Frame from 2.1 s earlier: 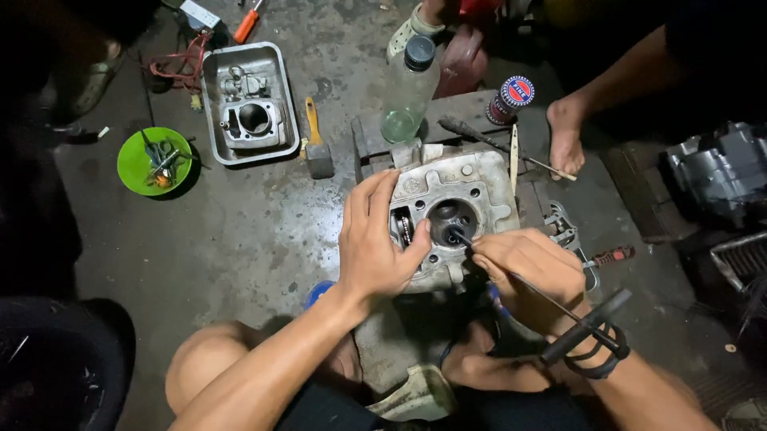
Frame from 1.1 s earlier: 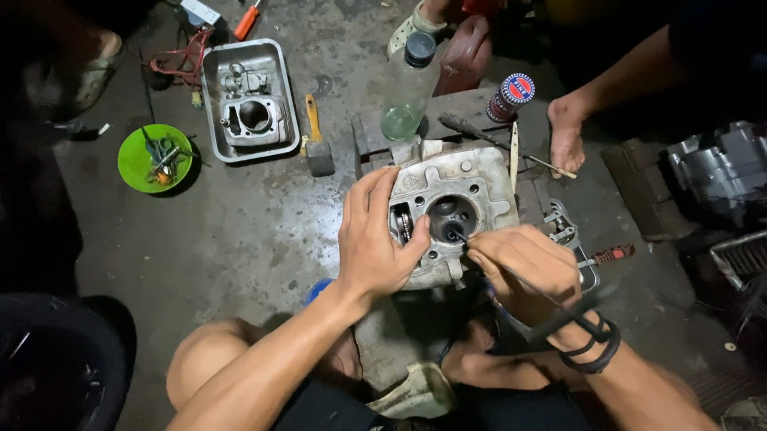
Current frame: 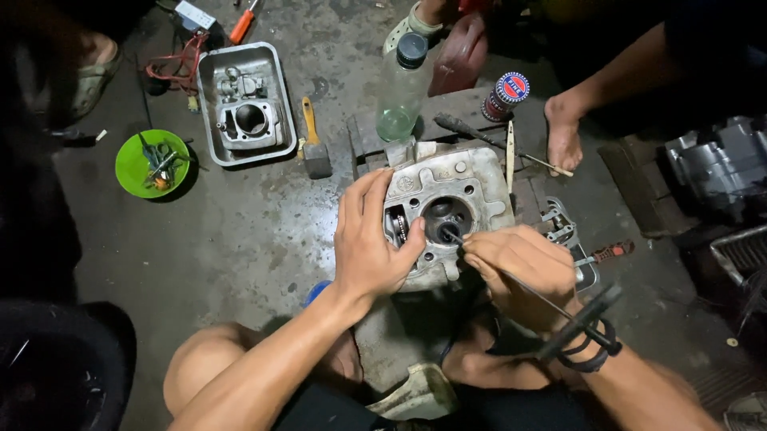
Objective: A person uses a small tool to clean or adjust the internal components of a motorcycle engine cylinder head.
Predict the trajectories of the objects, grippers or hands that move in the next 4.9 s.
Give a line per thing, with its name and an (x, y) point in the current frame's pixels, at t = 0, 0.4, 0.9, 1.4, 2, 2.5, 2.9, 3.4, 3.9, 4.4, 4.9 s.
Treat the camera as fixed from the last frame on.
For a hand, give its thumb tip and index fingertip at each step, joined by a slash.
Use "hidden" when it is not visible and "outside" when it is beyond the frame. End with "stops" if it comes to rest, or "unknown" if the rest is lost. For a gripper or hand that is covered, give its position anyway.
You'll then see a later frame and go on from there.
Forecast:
T-handle metal scraper tool: (542, 297) (542, 296) (545, 287) (537, 276) (541, 278) (543, 281) (555, 276) (562, 285) (511, 275) (512, 262) (518, 272)
right hand: (468, 247)/(464, 248) (466, 244)/(460, 248) (470, 244)/(460, 247) (467, 237)/(457, 243) (471, 240)/(462, 241) (475, 240)/(467, 240) (488, 243)/(480, 240) (492, 253)/(480, 254) (470, 279)/(469, 251) (466, 239)/(461, 246) (466, 253)/(458, 251)

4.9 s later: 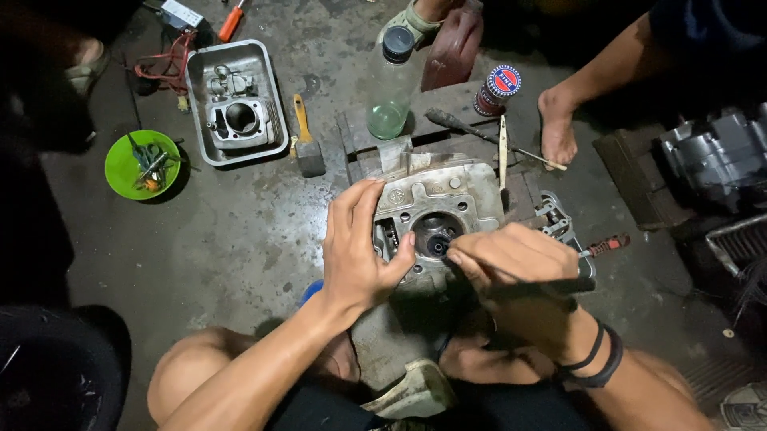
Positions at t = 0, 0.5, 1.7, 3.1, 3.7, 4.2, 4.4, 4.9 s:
metal engine cylinder head: (435, 225) (437, 224) (436, 224) (433, 234) (424, 246) (427, 248) (424, 241) (422, 240)
T-handle metal scraper tool: (508, 278) (503, 290) (518, 290) (592, 253) (524, 272) (514, 270) (515, 252) (514, 220)
left hand: (409, 234)/(384, 183) (411, 234)/(384, 183) (413, 232)/(383, 181) (407, 248)/(376, 194) (398, 260)/(368, 211) (398, 262)/(371, 213) (401, 269)/(367, 223) (418, 292)/(383, 256)
right hand: (455, 259)/(448, 256) (455, 259)/(451, 266) (453, 256)/(452, 255) (555, 228)/(550, 202) (477, 254)/(481, 226) (475, 242)/(469, 223) (478, 221)/(463, 204) (471, 198)/(466, 176)

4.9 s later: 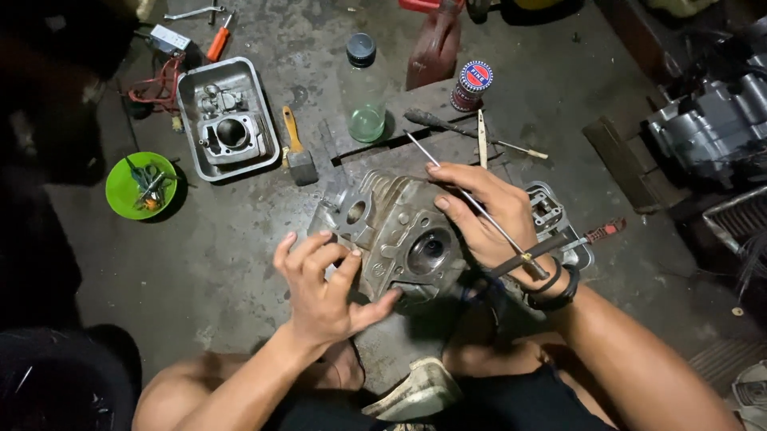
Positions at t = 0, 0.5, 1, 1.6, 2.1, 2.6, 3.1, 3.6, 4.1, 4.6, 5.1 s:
metal engine cylinder head: (398, 237) (404, 240) (412, 238) (420, 242) (418, 242) (423, 245) (418, 241) stops
T-handle metal scraper tool: (483, 211) (505, 200) (570, 284) (539, 261) (543, 263) (542, 249) (530, 241) (527, 237) (535, 283) (538, 260) (532, 252)
left hand: (400, 288)/(363, 255) (401, 246)/(392, 192) (402, 249)/(388, 189) (402, 255)/(392, 195) (397, 251)/(387, 191) (402, 260)/(395, 202) (391, 247)/(387, 191) (392, 246)/(387, 192) (397, 251)/(393, 196) (391, 243)/(387, 192) (390, 239)/(387, 188)
right hand: (441, 193)/(434, 172) (467, 174)/(451, 154) (483, 269)/(478, 272) (470, 254)/(463, 258) (474, 252)/(461, 258) (482, 249)/(468, 263) (485, 242)/(466, 253) (486, 239)/(468, 249) (464, 266)/(464, 270) (482, 256)/(467, 264) (488, 250)/(472, 256)

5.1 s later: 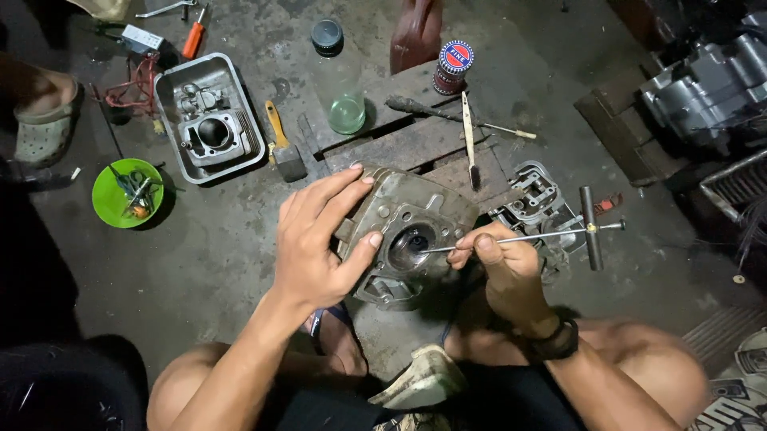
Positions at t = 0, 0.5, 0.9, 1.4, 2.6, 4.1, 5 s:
T-handle metal scraper tool: (527, 238) (536, 274) (533, 260) (526, 242) (533, 277) (524, 273) (522, 285)
right hand: (481, 240)/(466, 247) (466, 261)/(456, 263) (476, 254)/(459, 261) (483, 241)/(465, 248) (466, 265)/(456, 265) (483, 265)/(466, 264) (475, 271)/(460, 268)

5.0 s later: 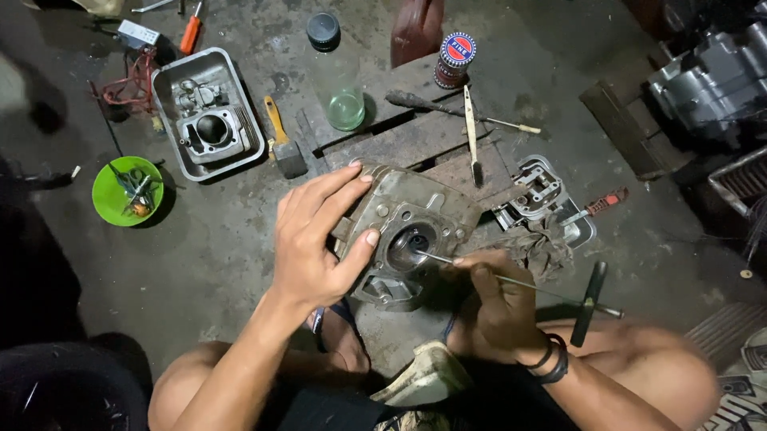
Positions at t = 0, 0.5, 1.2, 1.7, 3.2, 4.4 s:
T-handle metal scraper tool: (523, 284) (510, 265) (529, 301) (520, 285) (537, 304) (517, 284)
right hand: (475, 270)/(460, 267) (480, 264)/(460, 274) (462, 291)/(452, 274) (475, 272)/(457, 269) (470, 275)/(463, 271) (454, 276)/(443, 267)

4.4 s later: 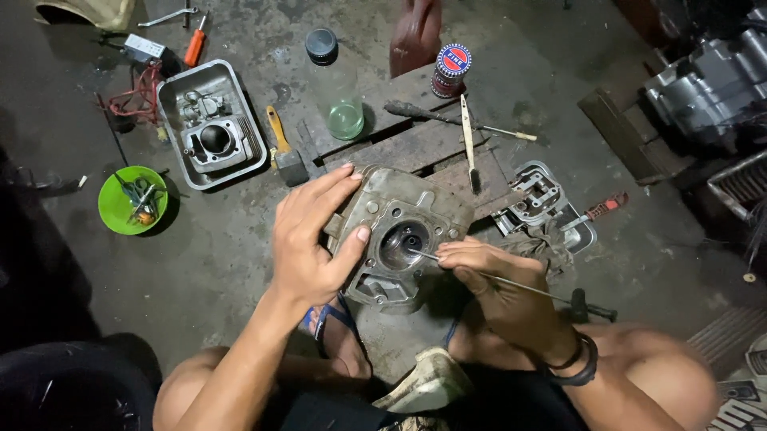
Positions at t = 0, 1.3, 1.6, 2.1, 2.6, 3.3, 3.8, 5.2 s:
T-handle metal scraper tool: (515, 284) (510, 288) (517, 280) (520, 282) (500, 298) (515, 295) (499, 315) (429, 345)
right hand: (453, 276)/(442, 267) (457, 269)/(441, 266) (464, 264)/(449, 264) (456, 260)/(443, 262) (436, 272)/(436, 262) (448, 279)/(444, 270) (433, 282)/(433, 267) (413, 290)/(400, 275)

